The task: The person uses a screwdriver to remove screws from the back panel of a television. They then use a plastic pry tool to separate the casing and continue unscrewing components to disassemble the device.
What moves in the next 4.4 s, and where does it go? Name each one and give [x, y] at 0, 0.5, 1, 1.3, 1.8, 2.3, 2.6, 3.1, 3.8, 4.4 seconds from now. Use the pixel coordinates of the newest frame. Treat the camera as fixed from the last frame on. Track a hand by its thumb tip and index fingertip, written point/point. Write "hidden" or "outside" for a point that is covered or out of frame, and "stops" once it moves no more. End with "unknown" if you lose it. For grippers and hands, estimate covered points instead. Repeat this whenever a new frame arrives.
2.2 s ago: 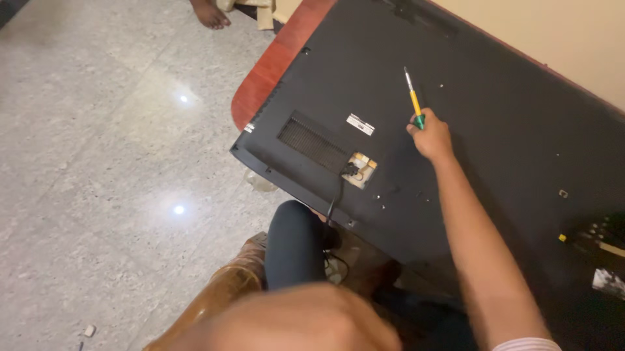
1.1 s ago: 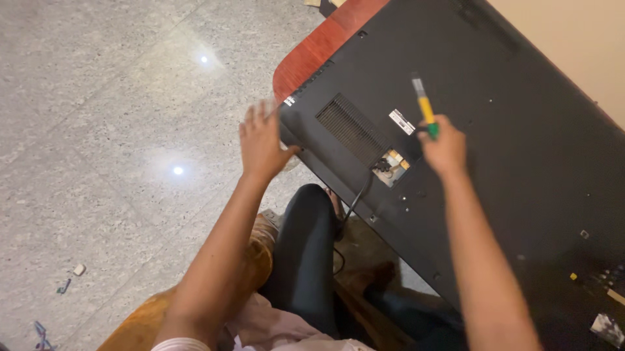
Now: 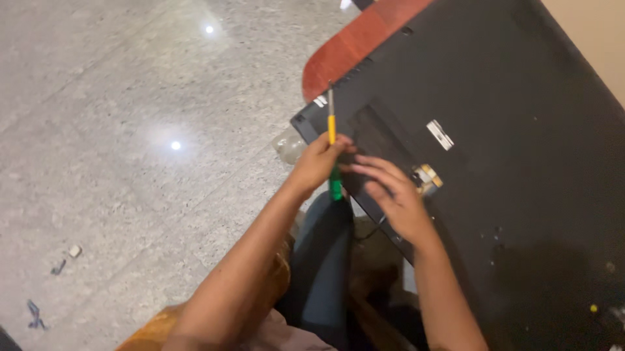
green and yellow screwdriver: [332, 141] [321, 149] [308, 144] [299, 141] [393, 212] [364, 205] [359, 201] [447, 220] outside outside
left hand: [345, 135]/[352, 136] [330, 146]/[336, 148] [318, 140]/[322, 141] [312, 134]/[315, 135] [396, 210]/[402, 209] [366, 199]/[375, 201] [361, 199]/[369, 198] [455, 217]/[457, 219] outside outside
right hand: [376, 184]/[372, 164] [527, 286]/[539, 280] [516, 281]/[527, 277] [521, 280]/[525, 276] [540, 301]/[536, 291] [486, 269]/[486, 264] [489, 248]/[490, 242] outside outside outside

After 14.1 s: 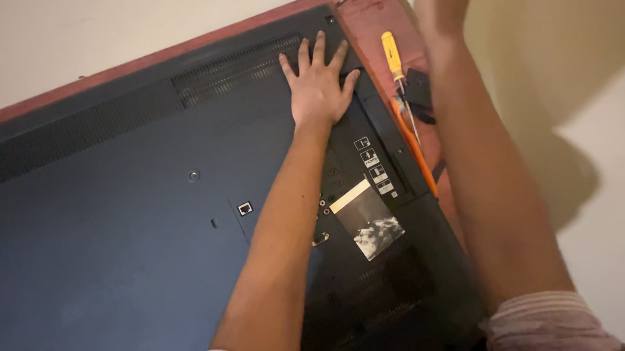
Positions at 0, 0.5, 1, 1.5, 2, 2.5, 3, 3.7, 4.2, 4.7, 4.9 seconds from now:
green and yellow screwdriver: hidden [454, 231] [517, 327] [452, 281] [449, 203] [422, 148] [428, 162] [448, 170] [494, 124] [498, 145] [492, 146]
left hand: [354, 71]/[340, 40] [316, 7]/[312, 5] [364, 20]/[364, 23] [392, 263]/[397, 261] [384, 203]/[381, 185] [380, 145]/[379, 134] [387, 148]/[386, 137] [389, 149]/[387, 140] [388, 146]/[387, 141] [385, 145]/[384, 139] [383, 146]/[384, 139]

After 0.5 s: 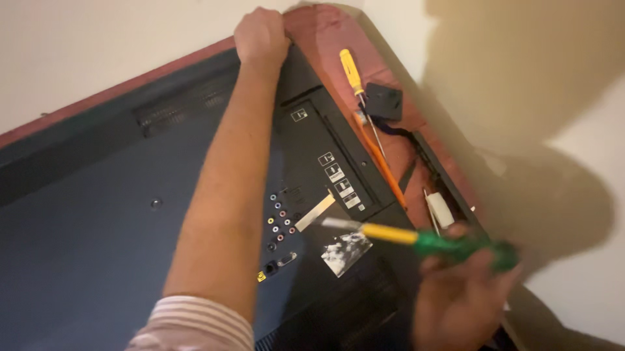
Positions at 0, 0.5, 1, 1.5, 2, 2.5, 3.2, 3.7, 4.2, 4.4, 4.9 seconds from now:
green and yellow screwdriver: [420, 241] [493, 335] [415, 294] [420, 212] [391, 158] [399, 171] [419, 178] [443, 133] [450, 153] [444, 154] [408, 148]
left hand: [279, 29]/[275, 27] [318, 40]/[320, 42] [361, 278]/[368, 276] [352, 217]/[349, 199] [350, 158]/[348, 147] [357, 160]/[355, 150] [359, 162]/[356, 153] [358, 159]/[356, 154] [355, 158]/[353, 152] [353, 158]/[353, 152] [357, 161]/[355, 153]
right hand: [490, 249]/[500, 235] [553, 322]/[578, 304] [377, 299]/[381, 281] [374, 174]/[381, 176] [350, 147]/[363, 148] [356, 150]/[367, 151] [375, 133]/[383, 139] [462, 111]/[470, 97] [470, 129]/[481, 113] [463, 133]/[474, 118] [421, 127]/[434, 114]

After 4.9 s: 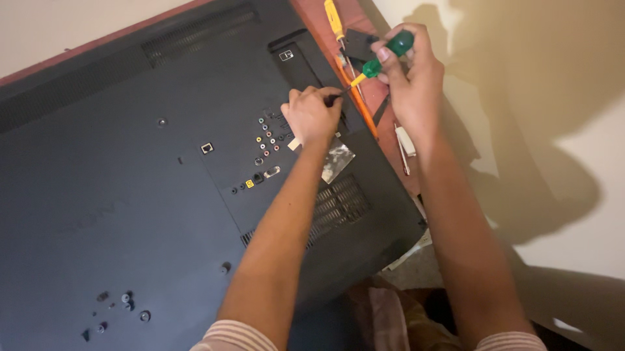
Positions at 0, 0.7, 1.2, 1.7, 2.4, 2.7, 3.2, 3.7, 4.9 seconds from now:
green and yellow screwdriver: [372, 68] [369, 68] [365, 68] [369, 68] [365, 71] [370, 72] [369, 69] [367, 70] [358, 70]
right hand: [382, 48]/[392, 36] [377, 47]/[388, 36] [368, 47]/[385, 33] [374, 47]/[389, 32] [375, 59]/[375, 40] [384, 54]/[388, 41] [385, 51]/[389, 37] [380, 52]/[384, 37] [361, 50]/[374, 31]

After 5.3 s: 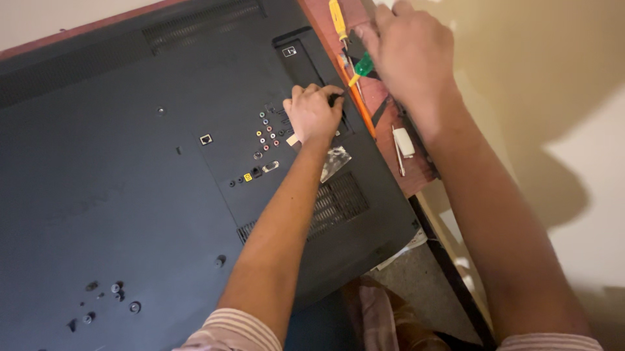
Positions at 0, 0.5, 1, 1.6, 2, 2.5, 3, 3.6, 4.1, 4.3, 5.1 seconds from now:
green and yellow screwdriver: [363, 66] [359, 65] [366, 61] [364, 65] [384, 72] [371, 64] [374, 69] [372, 70] [374, 68] [373, 68] [366, 76]
right hand: [363, 33]/[384, 16] [369, 55]/[362, 37] [379, 49]/[376, 27] [359, 50]/[387, 35] [393, 46]/[406, 46] [381, 61]/[393, 28] [381, 65]/[401, 34] [380, 65]/[400, 33] [381, 63]/[402, 32] [378, 64]/[401, 28] [372, 76]/[381, 44]

